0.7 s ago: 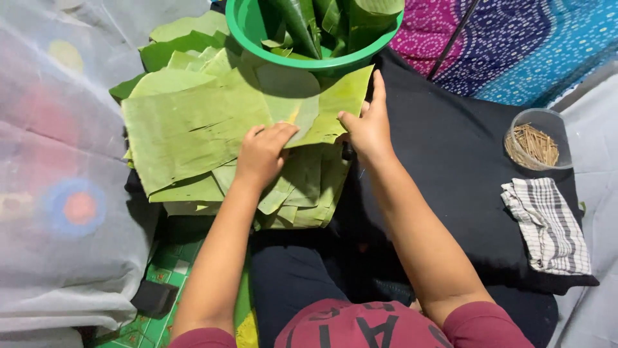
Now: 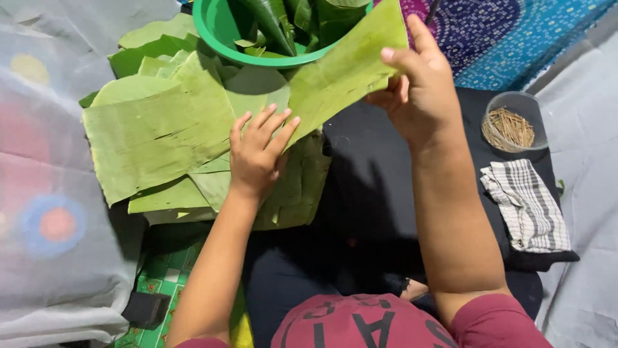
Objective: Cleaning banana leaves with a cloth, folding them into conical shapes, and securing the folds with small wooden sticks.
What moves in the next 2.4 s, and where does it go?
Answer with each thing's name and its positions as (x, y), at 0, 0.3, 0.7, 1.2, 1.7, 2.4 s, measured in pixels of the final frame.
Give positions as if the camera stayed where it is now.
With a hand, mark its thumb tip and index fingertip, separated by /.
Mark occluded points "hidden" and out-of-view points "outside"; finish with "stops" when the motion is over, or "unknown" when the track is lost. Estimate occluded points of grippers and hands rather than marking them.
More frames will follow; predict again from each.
rectangular green banana leaf: (343, 72) (379, 71) (425, 164) (422, 184) (413, 190) (435, 196)
black and white checkered cloth: (527, 206) (527, 206) (527, 206) (529, 211) (496, 195) (517, 205)
left hand: (286, 140)/(297, 118) (300, 143)/(313, 120) (392, 190)/(408, 181) (403, 233)/(411, 206) (384, 216)/(388, 183) (381, 218)/(381, 187)
right hand: (391, 58)/(395, 11) (443, 66)/outside (511, 184)/(557, 145) (531, 210)/(540, 210) (493, 195)/(507, 188) (480, 198)/(483, 181)

